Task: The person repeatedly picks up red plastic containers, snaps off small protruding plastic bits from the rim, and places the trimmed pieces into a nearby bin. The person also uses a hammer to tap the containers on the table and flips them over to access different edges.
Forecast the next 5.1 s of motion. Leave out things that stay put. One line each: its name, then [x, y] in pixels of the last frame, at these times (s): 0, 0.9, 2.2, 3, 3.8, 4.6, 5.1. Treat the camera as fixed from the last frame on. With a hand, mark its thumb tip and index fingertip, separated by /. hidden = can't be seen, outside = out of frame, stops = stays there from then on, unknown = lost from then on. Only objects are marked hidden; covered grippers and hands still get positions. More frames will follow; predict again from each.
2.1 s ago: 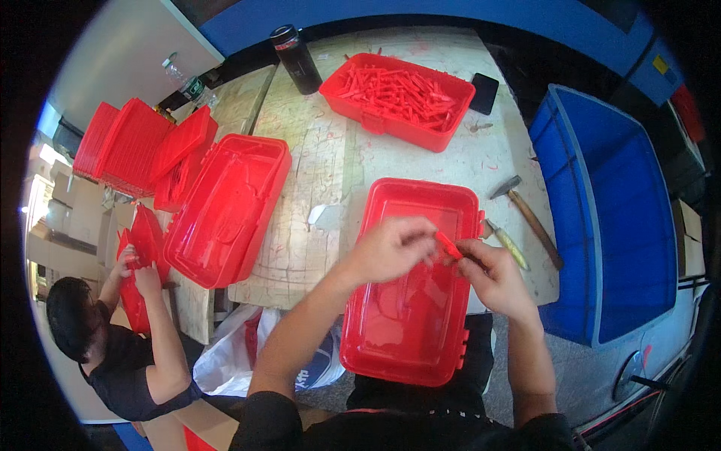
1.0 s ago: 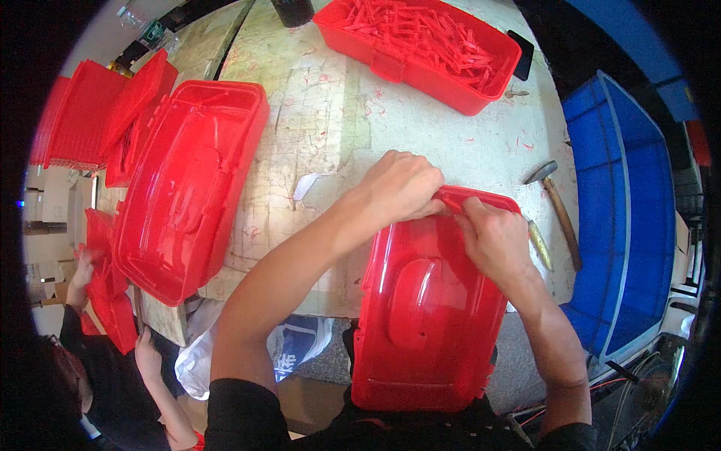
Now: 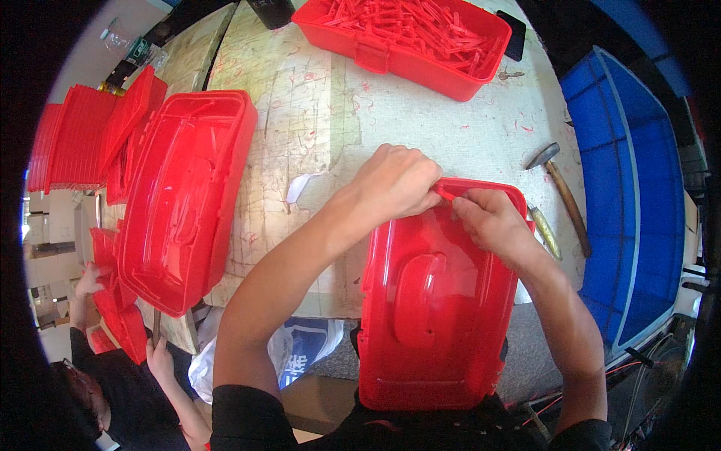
red plastic toolbox lid: [436, 295] [443, 299] [445, 302] [450, 298] [448, 300] [408, 264] [417, 292]
left hand: [429, 196]/[416, 184] [430, 192]/[421, 187] [439, 191]/[455, 181] [434, 185]/[458, 172] [453, 202]/[458, 181] [320, 214]/[293, 186] [487, 235]/[492, 218]
right hand: [456, 199]/[452, 218] [457, 195]/[448, 204] [462, 197]/[452, 201] [452, 181]/[441, 194] [482, 198]/[493, 204] [455, 29]/[451, 26] [528, 194]/[518, 186]

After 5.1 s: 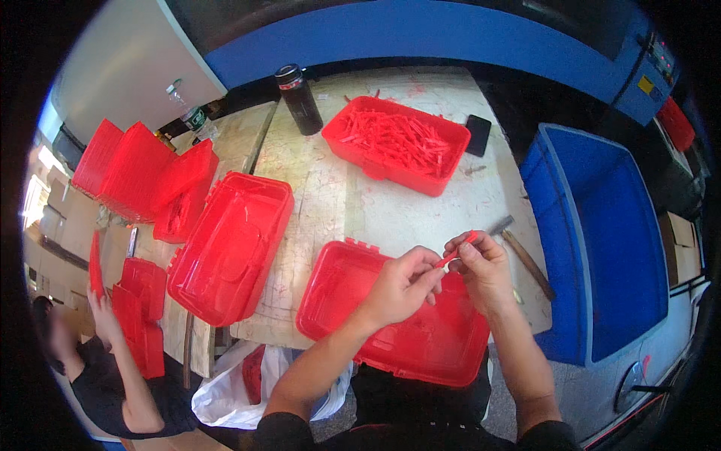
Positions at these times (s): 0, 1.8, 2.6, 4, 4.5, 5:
red plastic toolbox lid: [394, 316] [404, 307] [407, 339] stops
small red plastic strip: [457, 250] [488, 259] [423, 259] stops
left hand: [439, 276]/[443, 266] [431, 232]/[434, 218] [405, 259]/[406, 251] [418, 260]/[414, 252] [414, 258]/[410, 253] [410, 254]/[408, 250]
right hand: [460, 245]/[455, 242] [491, 264]/[482, 269] [429, 272]/[437, 269] [429, 260]/[433, 269] [429, 258]/[422, 263] [430, 252]/[423, 259]

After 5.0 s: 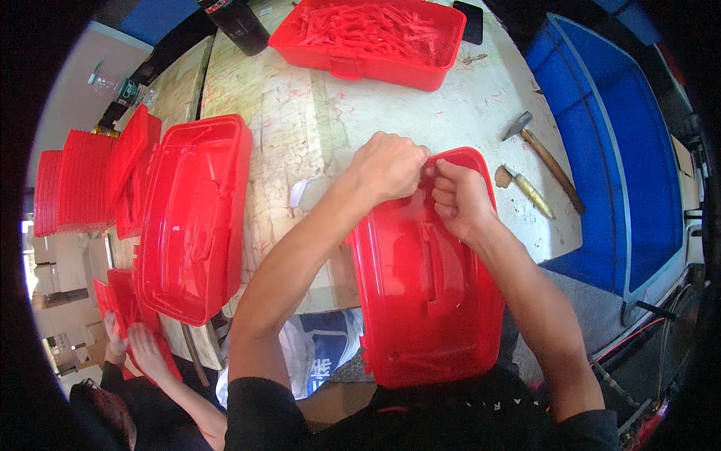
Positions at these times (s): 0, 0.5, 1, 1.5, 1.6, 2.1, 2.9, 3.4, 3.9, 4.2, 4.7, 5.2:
red plastic toolbox lid: [428, 271] [430, 269] [439, 264] [451, 260] [454, 260] [437, 252] [403, 226] [424, 232] [430, 238] [432, 237] [427, 237] [424, 238]
yellow-handled trimming knife: [530, 192] [530, 192] [530, 192] [530, 192] [530, 192] [530, 192] [530, 198] [529, 234] [520, 224] [519, 249] [530, 288] [520, 219]
left hand: [413, 168]/[410, 162] [411, 161]/[420, 151] [406, 165]/[420, 148] [412, 171]/[433, 137] [409, 168]/[434, 126] [395, 168]/[393, 143] [296, 222]/[267, 197] [475, 178]/[453, 163] [480, 180]/[451, 170] [478, 179]/[449, 168] [472, 181]/[455, 153] [485, 177]/[476, 162]
right hand: [439, 163]/[432, 173] [433, 166]/[437, 168] [429, 151]/[433, 158] [437, 157]/[445, 161] [446, 159]/[457, 156] [442, 263]/[432, 249] [526, 171]/[530, 166] [535, 230]/[523, 235] [522, 215]/[515, 234] [522, 240]/[516, 256] [533, 287]/[529, 297] [520, 213]/[517, 234]

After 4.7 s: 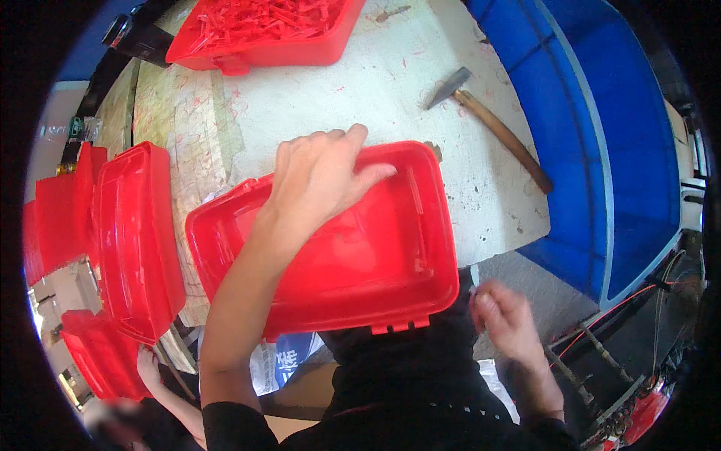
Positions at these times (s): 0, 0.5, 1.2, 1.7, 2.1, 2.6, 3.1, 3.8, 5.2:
red plastic toolbox lid: [331, 242] [329, 243] [328, 243] [327, 251] [329, 252] [329, 250] [330, 250] [333, 250] [292, 279]
yellow-handled trimming knife: [475, 289] [458, 209] [470, 262] [473, 187] [485, 198] [493, 264] [481, 201] [483, 209] [470, 266]
left hand: [384, 167]/[361, 136] [404, 159]/[391, 142] [403, 161]/[400, 134] [403, 143]/[434, 136] [395, 151]/[441, 132] [394, 149]/[433, 128] [391, 146]/[434, 125] [393, 148]/[430, 120] [209, 273]/[177, 247]
right hand: [475, 292]/[472, 303] [454, 201]/[451, 228] [472, 260]/[475, 268] [468, 189]/[473, 199] [476, 205]/[485, 216] [484, 274]/[491, 280] [473, 210]/[485, 218] [477, 220]/[487, 229] [479, 263]/[473, 259]

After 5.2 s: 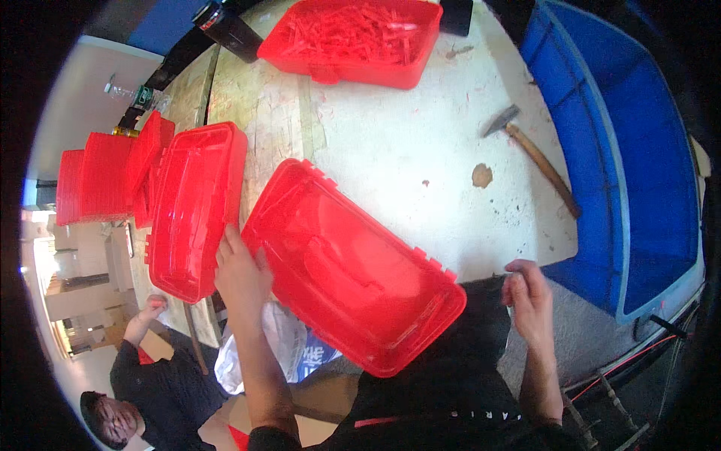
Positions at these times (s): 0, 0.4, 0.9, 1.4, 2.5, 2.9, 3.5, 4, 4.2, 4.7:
red plastic toolbox lid: [347, 268] [370, 239] [372, 243] [375, 244] [386, 249] [383, 245] [382, 238] [318, 130] [347, 199] [394, 199]
yellow-handled trimming knife: [506, 277] [486, 252] [484, 243] [478, 327] [517, 261] [510, 305] [553, 251] [554, 195] stops
left hand: [270, 248]/[245, 219] [425, 188]/[404, 166] [428, 183]/[397, 167] [427, 186]/[396, 169] [432, 176]/[416, 156] [429, 181]/[410, 158] [415, 182]/[405, 156] [273, 220]/[248, 162] [388, 261]/[396, 241] [252, 326]/[257, 329]
right hand: [515, 272]/[510, 269] [488, 253]/[480, 268] [487, 237]/[481, 257] [484, 319]/[484, 327] [511, 267]/[516, 275] [503, 304]/[510, 310] [537, 246]/[544, 247] [492, 233]/[488, 218] [501, 217]/[486, 207] [513, 292]/[504, 278]

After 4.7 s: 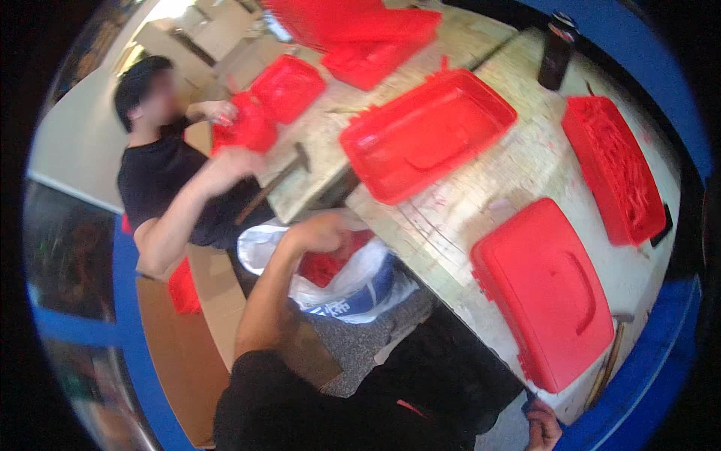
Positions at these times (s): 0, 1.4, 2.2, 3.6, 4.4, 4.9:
red plastic toolbox lid: [543, 293] [543, 293] [543, 293] [512, 368] [514, 385] [507, 418]
red plastic carry handle: hidden [552, 417] [602, 333] [525, 412] [491, 417] [496, 427]
left hand: [336, 244]/[335, 250] [561, 332]/[566, 330] [521, 214]/[519, 225] [582, 347]/[575, 322] [564, 397]/[557, 405] [576, 418]/[561, 422]
right hand: [534, 415]/[540, 403] [538, 410]/[551, 403] [597, 340]/[587, 338] [524, 420]/[506, 421] [477, 430]/[475, 427] [489, 435]/[484, 435]

